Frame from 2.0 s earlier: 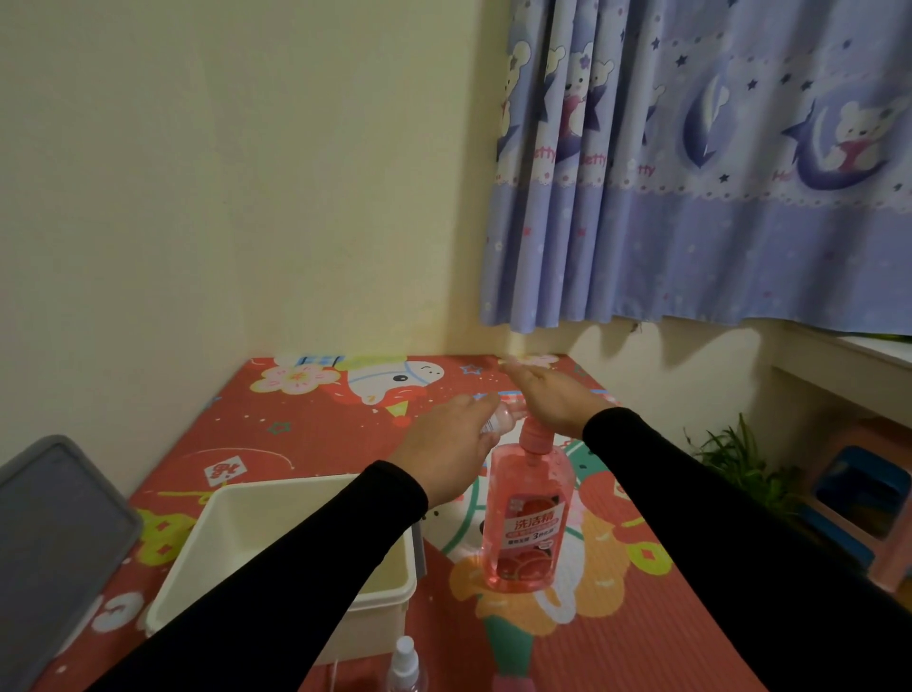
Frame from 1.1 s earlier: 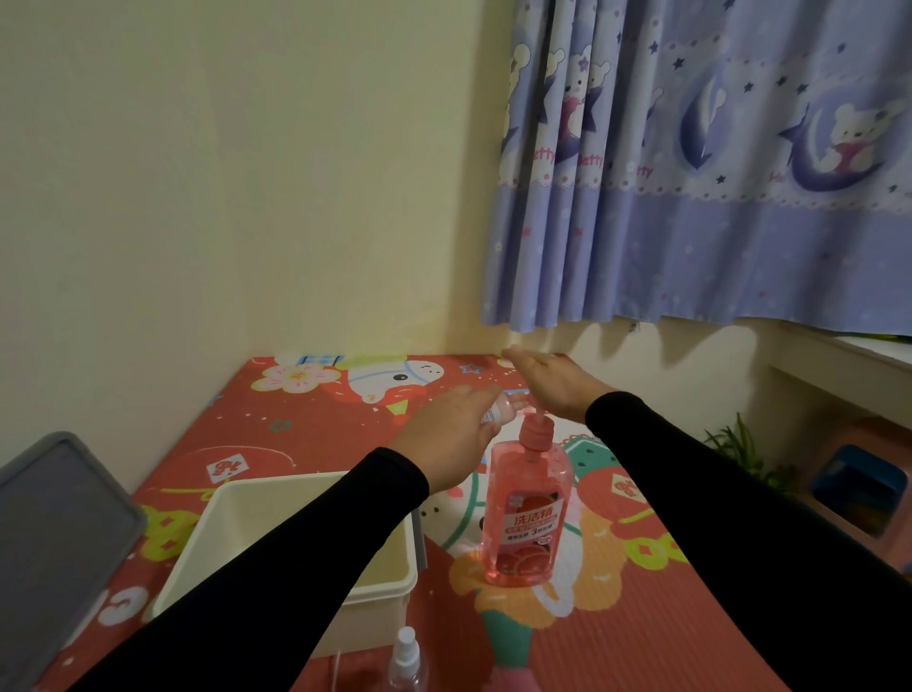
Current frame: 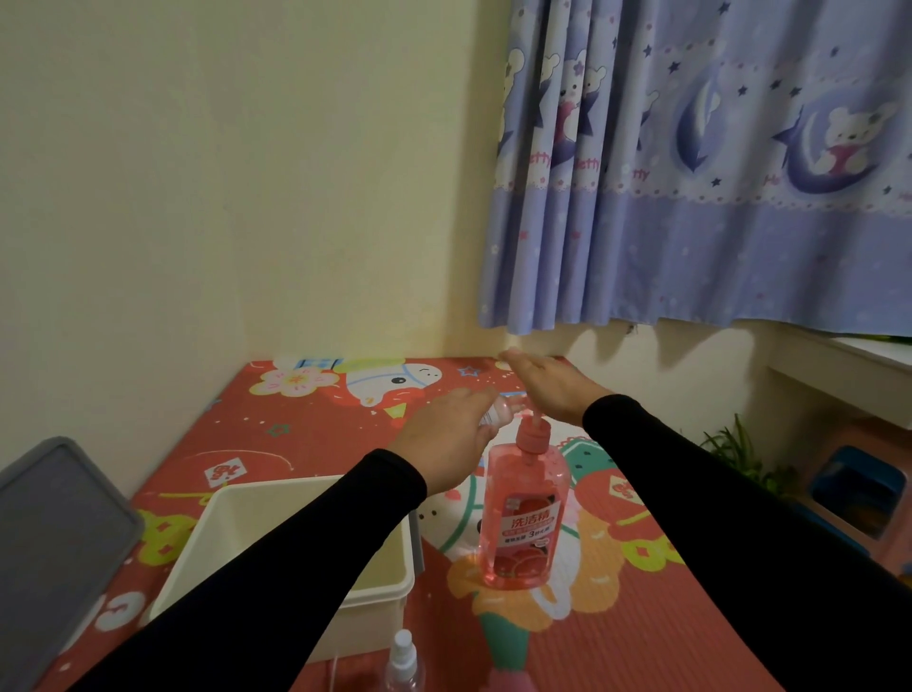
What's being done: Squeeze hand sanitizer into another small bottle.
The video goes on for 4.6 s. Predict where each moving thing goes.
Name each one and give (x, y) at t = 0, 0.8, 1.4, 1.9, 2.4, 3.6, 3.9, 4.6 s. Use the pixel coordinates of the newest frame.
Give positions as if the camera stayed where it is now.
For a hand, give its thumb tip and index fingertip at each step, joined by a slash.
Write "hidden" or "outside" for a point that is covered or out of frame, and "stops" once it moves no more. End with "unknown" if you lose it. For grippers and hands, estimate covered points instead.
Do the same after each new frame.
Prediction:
right hand: (510, 350)/(502, 359) (503, 371)/(495, 372) (508, 375)/(497, 373) (504, 369)/(497, 376) (505, 373)/(498, 373) (507, 368)/(496, 375) (506, 359)/(492, 368) (506, 370)/(491, 377)

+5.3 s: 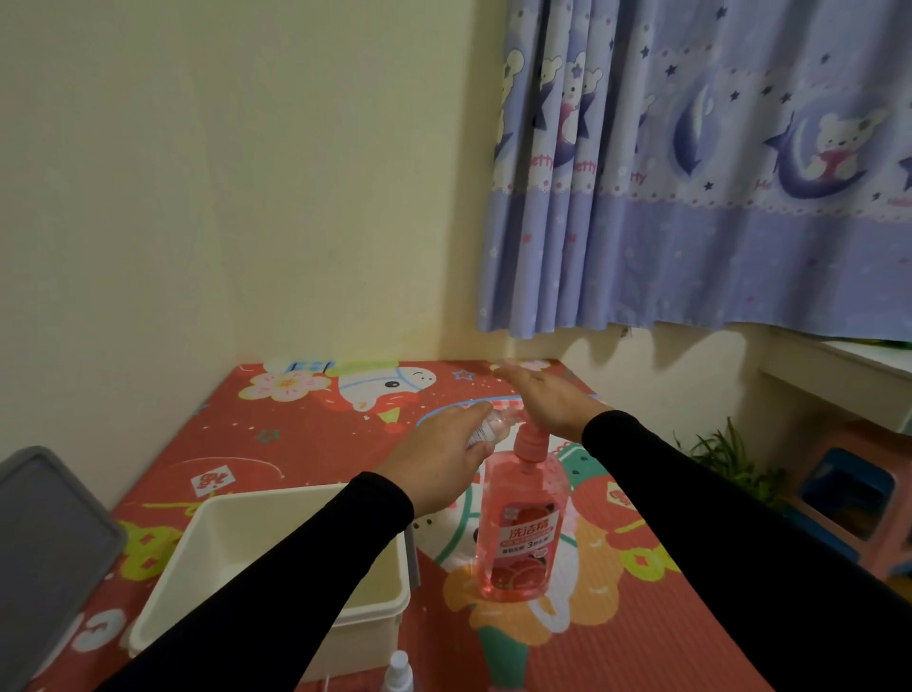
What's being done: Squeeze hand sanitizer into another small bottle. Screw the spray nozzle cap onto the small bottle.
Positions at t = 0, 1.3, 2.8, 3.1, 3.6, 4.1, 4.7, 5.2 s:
slim clear small bottle: (486, 431) (423, 454) (258, 642) (260, 624) (276, 627) (309, 626) (338, 639) (341, 647)
white spray nozzle cap with tube: (325, 685) (325, 685) outside outside (463, 417) (467, 392) (408, 454) (405, 456)
left hand: (492, 433)/(491, 392) (442, 464)/(434, 435) (280, 633)/(261, 593) (280, 620)/(262, 575) (300, 617)/(287, 577) (330, 637)/(319, 596) (362, 637)/(357, 584) (368, 629)/(370, 580)
right hand: (502, 364)/(495, 372) (533, 378)/(528, 362) outside outside (464, 492)/(439, 482) (477, 454)/(452, 441) (389, 533)/(358, 531) (383, 540)/(348, 530)

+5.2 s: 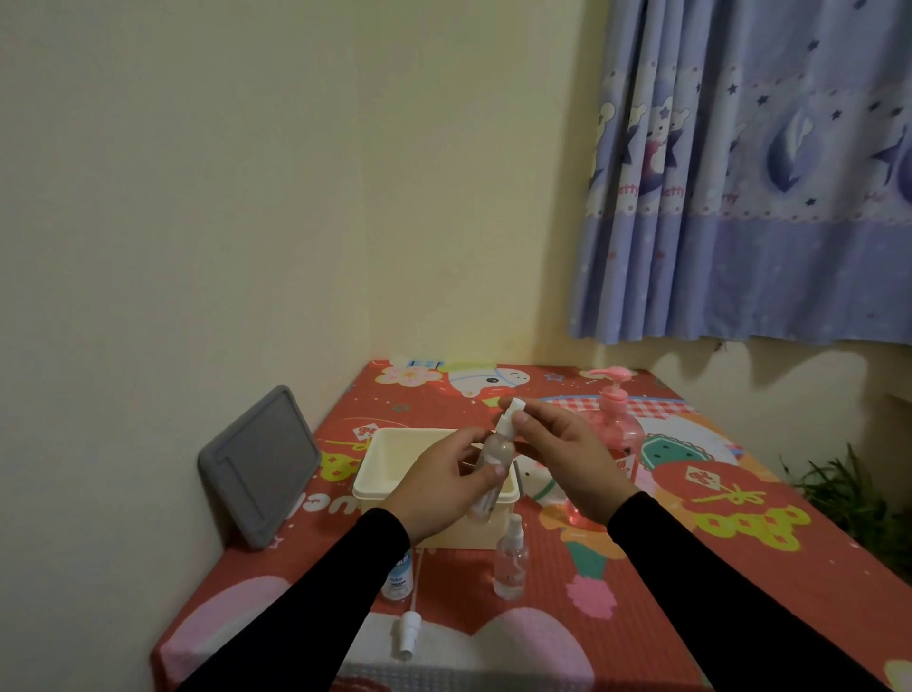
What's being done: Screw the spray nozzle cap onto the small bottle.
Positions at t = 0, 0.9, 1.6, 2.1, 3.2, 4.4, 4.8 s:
slim clear small bottle: (492, 471) (505, 454) (500, 445) (499, 447) (487, 447) (484, 437) (485, 437)
white spray nozzle cap with tube: (510, 418) (516, 397) (516, 393) (521, 388) (506, 398) (502, 392) (499, 398)
left hand: (508, 461)/(507, 441) (518, 437)/(517, 401) (522, 424)/(519, 408) (522, 427)/(522, 405) (507, 435)/(501, 418) (505, 433)/(487, 449) (503, 439)/(492, 447)
right hand: (517, 414)/(496, 410) (512, 384)/(508, 394) (514, 383)/(495, 393) (496, 387)/(497, 383) (491, 394)/(494, 419) (489, 392)/(493, 420) (486, 397)/(498, 430)

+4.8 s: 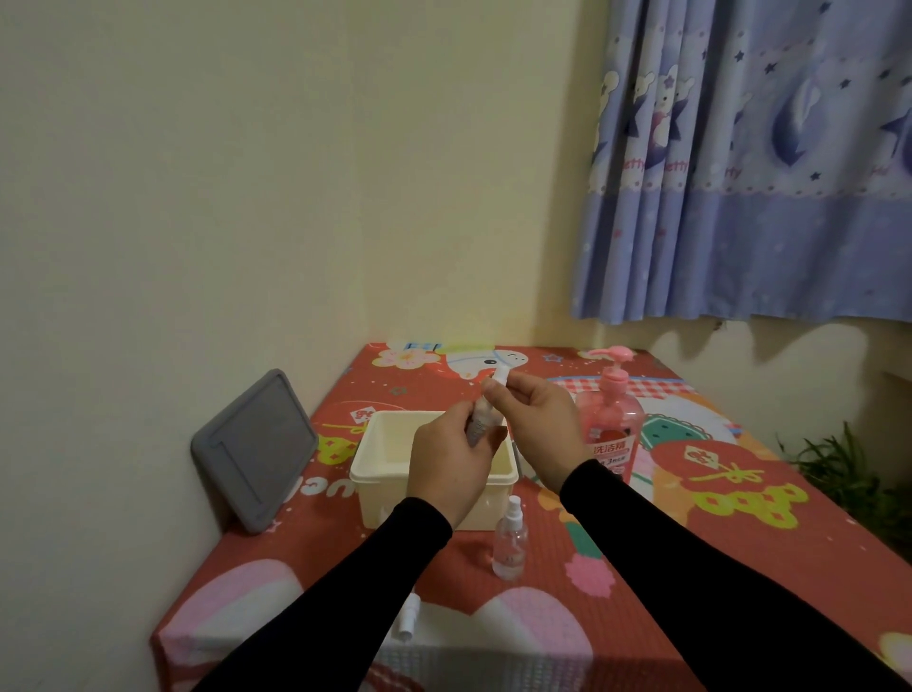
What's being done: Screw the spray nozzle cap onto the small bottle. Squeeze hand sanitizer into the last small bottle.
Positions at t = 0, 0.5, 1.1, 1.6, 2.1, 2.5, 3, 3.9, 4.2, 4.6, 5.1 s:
slim clear small bottle: (483, 419) (472, 454) (460, 510) (459, 525) (461, 526) (458, 541) stops
white spray nozzle cap with tube: (497, 380) (480, 420) (465, 479) (464, 497) stops
small bottle with blue label: (402, 555) (402, 555) (402, 555) (402, 555) (402, 555) (400, 554) (399, 552) (482, 381) (542, 356) (578, 351) (590, 338)
left hand: (502, 421)/(491, 429) (488, 460)/(476, 456) (473, 516)/(471, 504) (474, 533)/(472, 524) (479, 528)/(477, 516) (447, 472)/(434, 437) (419, 523)/(384, 492) (481, 397)/(472, 372) (538, 382)/(528, 356) (575, 386)/(564, 363) (583, 370)/(579, 336)
right hand: (484, 379)/(497, 413) (501, 418)/(503, 397) (543, 484)/(547, 442) (547, 497)/(552, 454) (542, 495)/(546, 453) (533, 483)/(536, 443) (497, 469)/(502, 427) (537, 372)/(541, 342) (581, 329)/(585, 305) (615, 302)/(613, 313) (607, 310)/(603, 339)

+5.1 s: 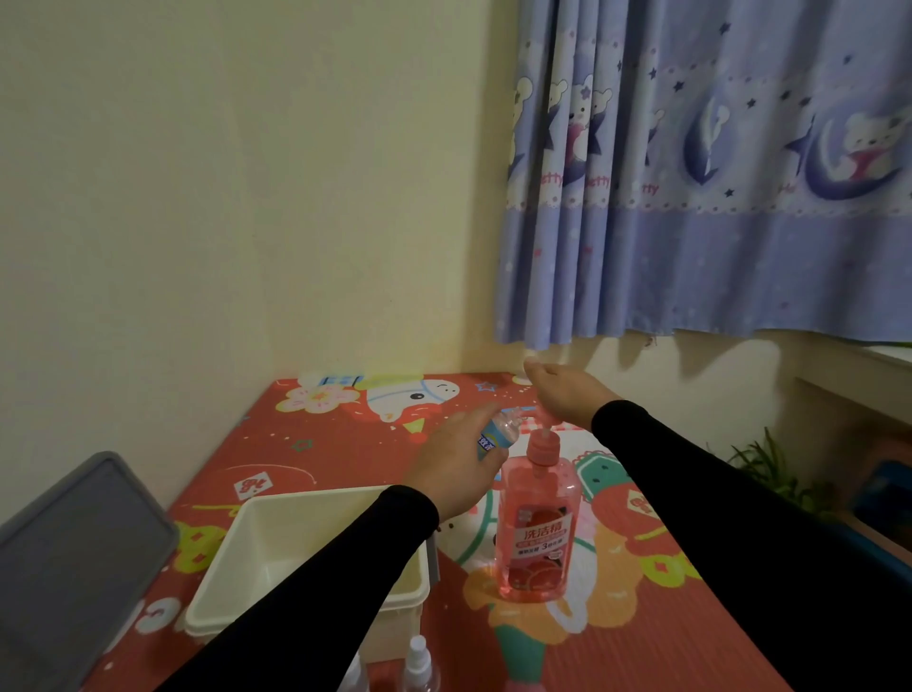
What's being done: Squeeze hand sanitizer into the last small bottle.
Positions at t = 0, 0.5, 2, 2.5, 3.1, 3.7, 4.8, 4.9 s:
right hand: (531, 357)/(529, 389) (532, 413)/(527, 421) (514, 372)/(511, 382) (515, 377)/(508, 382) (511, 374)/(504, 383) (517, 378)/(509, 382) (515, 370)/(510, 378) (509, 380)/(507, 386)

